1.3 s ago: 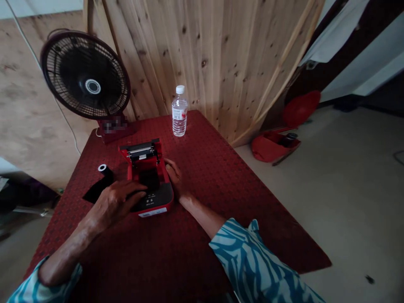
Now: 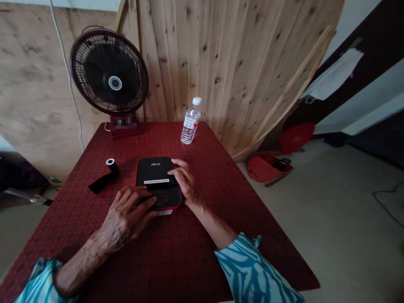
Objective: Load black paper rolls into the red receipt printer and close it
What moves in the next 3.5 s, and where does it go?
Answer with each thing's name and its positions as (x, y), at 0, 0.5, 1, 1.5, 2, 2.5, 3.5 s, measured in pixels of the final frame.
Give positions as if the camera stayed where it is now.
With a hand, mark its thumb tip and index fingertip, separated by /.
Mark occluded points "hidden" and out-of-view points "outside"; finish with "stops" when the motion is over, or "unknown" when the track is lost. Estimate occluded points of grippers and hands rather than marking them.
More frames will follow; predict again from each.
left hand: (152, 209)/(157, 201) (135, 197)/(144, 186) (130, 182)/(134, 174) (140, 180)/(141, 168) (139, 190)/(141, 172) (140, 191)/(141, 173) (154, 179)/(160, 176)
right hand: (177, 171)/(168, 175) (177, 172)/(171, 165) stops

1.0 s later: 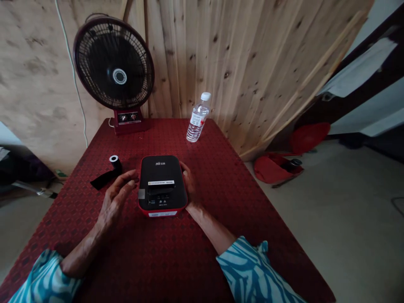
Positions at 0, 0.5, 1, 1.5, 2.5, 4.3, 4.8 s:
black paper roll: hidden hidden hidden hidden (162, 179) (136, 155) (136, 155)
left hand: (133, 181)/(137, 172) (144, 179)/(144, 166) (142, 190)/(144, 171) (143, 190)/(144, 172) (158, 179)/(164, 176) (115, 155)/(113, 153) (113, 167)/(111, 162)

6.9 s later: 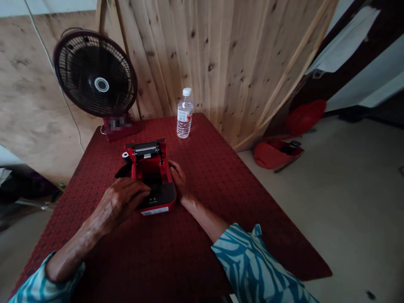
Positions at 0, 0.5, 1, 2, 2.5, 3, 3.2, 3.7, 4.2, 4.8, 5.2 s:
left hand: (148, 193)/(150, 193) (151, 209)/(156, 206) (149, 213)/(156, 206) (123, 185)/(126, 178) (134, 191)/(133, 173) (134, 191)/(135, 173) (135, 192)/(135, 173) (121, 160)/(120, 155) (128, 160)/(126, 157) (146, 174)/(150, 177) (150, 175)/(158, 174)
right hand: (171, 167)/(166, 161) (173, 159)/(169, 153) (170, 162)/(165, 168) (173, 168)/(168, 162) stops

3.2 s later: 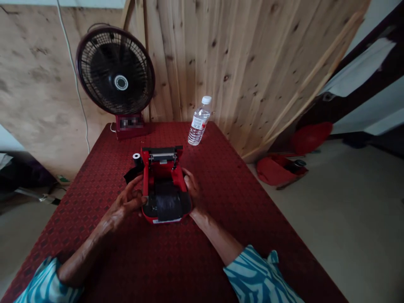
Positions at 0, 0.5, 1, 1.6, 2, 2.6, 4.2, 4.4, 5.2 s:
black paper roll: (164, 187) (164, 187) (164, 187) (164, 184) (164, 180) (147, 167) hidden (120, 166) (120, 166)
black paper roll: (138, 161) (138, 161) (138, 161) (138, 161) (138, 161) hidden (143, 173) (167, 178) (165, 181)
left hand: (148, 197)/(146, 176) (133, 161)/(131, 156) (139, 161)/(137, 158) (159, 179)/(162, 182) (162, 181)/(169, 179) (145, 173)/(150, 156) (140, 179)/(140, 165) (165, 183)/(170, 175) (165, 182)/(167, 180)

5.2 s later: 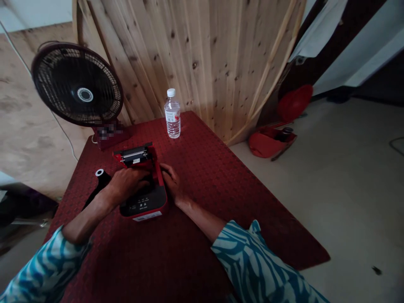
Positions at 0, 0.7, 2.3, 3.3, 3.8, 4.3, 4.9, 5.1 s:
left hand: (144, 182)/(148, 179) (138, 192)/(142, 196) (123, 209)/(125, 194) (126, 197)/(128, 183) (126, 198)/(126, 182) (138, 185)/(144, 182) (141, 183)/(150, 176) (138, 178)/(149, 171)

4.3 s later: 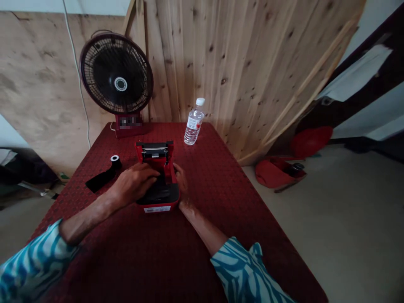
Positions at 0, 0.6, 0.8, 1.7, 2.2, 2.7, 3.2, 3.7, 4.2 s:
black paper roll: (117, 163) (117, 163) (117, 163) (117, 163) (116, 163) (116, 163) (116, 162) (112, 165) (154, 174)
black paper roll: (158, 179) (158, 176) (156, 175) (159, 174) (125, 151) (134, 156) stops
left hand: (153, 177)/(158, 176) (154, 176)/(163, 172) (153, 171)/(164, 167) (157, 174)/(164, 170) (122, 154)/(123, 146) (135, 158)/(136, 156) (112, 165)/(116, 160) (113, 168)/(113, 163) (153, 177)/(157, 171)

